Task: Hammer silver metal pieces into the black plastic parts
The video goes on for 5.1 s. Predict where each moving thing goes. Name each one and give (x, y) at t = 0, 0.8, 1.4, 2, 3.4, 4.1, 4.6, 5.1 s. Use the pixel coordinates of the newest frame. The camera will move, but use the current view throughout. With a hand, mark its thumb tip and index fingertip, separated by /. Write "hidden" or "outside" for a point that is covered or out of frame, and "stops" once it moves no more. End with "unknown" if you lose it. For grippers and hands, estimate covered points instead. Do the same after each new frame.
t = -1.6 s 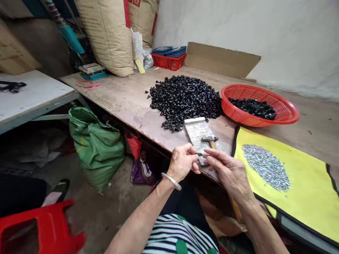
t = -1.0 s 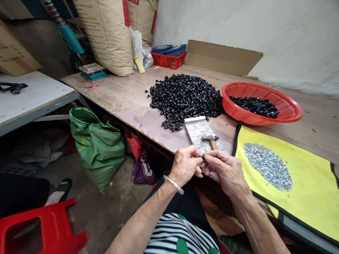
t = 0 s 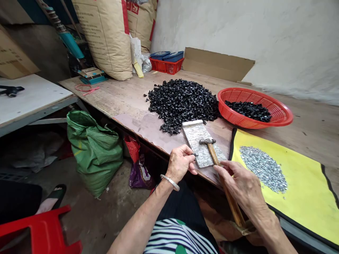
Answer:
wooden-handled hammer: (221, 176) (216, 164) (222, 156) (210, 162) (222, 174) stops
small black plastic part: (196, 155) (191, 149) (191, 149) (191, 149) (188, 162) (179, 181) (176, 182) (175, 185)
left hand: (196, 157)/(193, 157) (192, 150)/(190, 149) (193, 151)/(189, 149) (191, 151)/(189, 150) (187, 163)/(184, 165) (177, 183)/(175, 187) (177, 183)/(174, 185) (175, 184)/(172, 183)
right hand: (218, 166)/(219, 165) (214, 164)/(215, 168) (220, 162)/(218, 157) (214, 166)/(213, 167) (218, 163)/(219, 166) (184, 180)/(179, 180) (178, 187)/(178, 182) (180, 190)/(177, 184)

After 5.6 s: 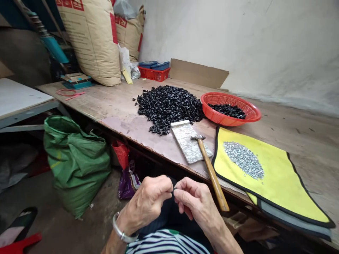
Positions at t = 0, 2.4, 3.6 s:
small black plastic part: hidden (152, 128) (109, 157)
left hand: (168, 192)/(168, 202) (153, 127)/(149, 129) (111, 157)/(109, 158)

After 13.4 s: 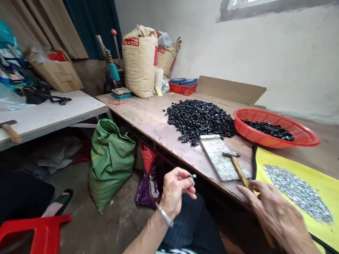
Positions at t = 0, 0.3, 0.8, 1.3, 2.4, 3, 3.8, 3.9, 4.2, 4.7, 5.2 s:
wooden-handled hammer: (245, 182) (253, 192) (263, 184) (248, 183) (244, 178) (255, 178) (239, 181) (254, 179) (250, 179) (244, 178) (246, 180)
small black plastic part: (193, 176) (211, 163) (217, 162) (215, 161) (215, 161) (215, 161) (213, 162) (214, 161) (215, 162) (215, 161) (213, 187)
left hand: (194, 178)/(188, 176) (214, 167)/(207, 163) (219, 163)/(214, 160) (218, 163)/(213, 160) (218, 162)/(213, 160) (215, 164)/(213, 160) (215, 164)/(213, 161) (215, 164)/(213, 161) (215, 164)/(214, 161) (215, 164)/(213, 161) (214, 189)/(207, 189)
right hand: (240, 186)/(246, 185) (243, 185)/(247, 184) (250, 181)/(255, 190) (247, 186)/(243, 184) (249, 184)/(244, 176) (250, 185)/(248, 173) (247, 186)/(244, 177) (250, 185)/(251, 175) (249, 185)/(250, 174) (244, 181)/(243, 178) (247, 183)/(250, 191)

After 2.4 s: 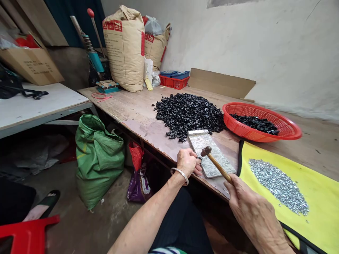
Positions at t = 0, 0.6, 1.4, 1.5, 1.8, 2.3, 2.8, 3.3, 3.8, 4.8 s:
wooden-handled hammer: (226, 176) (237, 176) (222, 179) (236, 177) (233, 177) (228, 175) (230, 176) (240, 192) stops
small black plastic part: (200, 158) (200, 158) (198, 159) (200, 158) (200, 159) (200, 158) (193, 189) (195, 197) (197, 196) hidden
left hand: (203, 159)/(198, 157) (200, 161)/(198, 157) (200, 161)/(198, 158) (200, 161)/(198, 158) (200, 161)/(198, 158) (199, 162)/(197, 158) (193, 190)/(186, 191) (196, 201)/(191, 201) (189, 198)/(196, 212) (196, 200)/(194, 195)
right hand: (231, 182)/(227, 174) (232, 183)/(231, 170) (229, 184)/(227, 175) (232, 183)/(233, 172) (231, 183)/(232, 172) (227, 178)/(227, 175) (231, 180)/(234, 187) (200, 195)/(192, 193) (196, 201)/(194, 192) (268, 125)/(261, 133)

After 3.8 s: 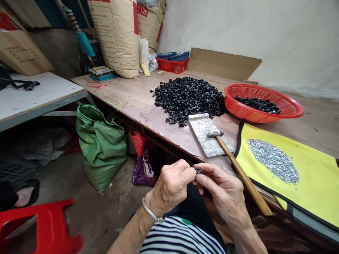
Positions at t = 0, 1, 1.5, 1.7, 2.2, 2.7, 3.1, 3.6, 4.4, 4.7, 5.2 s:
small black plastic part: hidden hidden hidden hidden (183, 122) (188, 137) (192, 148) (197, 156) (196, 158) (198, 161) (194, 161)
tiny silver metal piece: hidden hidden hidden hidden hidden hidden (254, 157) (211, 161) (200, 158) (200, 159) hidden
left hand: (190, 173)/(197, 184) (196, 175)/(194, 172) (170, 125)/(173, 123) (180, 126)/(183, 123) (182, 124)/(181, 123) (188, 129)/(184, 136) (190, 142)/(188, 146) (203, 159)/(195, 154) (196, 153)/(192, 155) (194, 154)/(194, 157) (192, 153)/(192, 160)
right hand: (196, 174)/(195, 168) (269, 102)/(262, 110) (213, 161)/(211, 165) (224, 164)/(223, 166) (263, 155)/(260, 158) (278, 155)/(274, 154) (254, 157)/(257, 155) (214, 162)/(214, 162) (204, 159)/(204, 159) (201, 158)/(202, 158) (199, 159)/(199, 158)

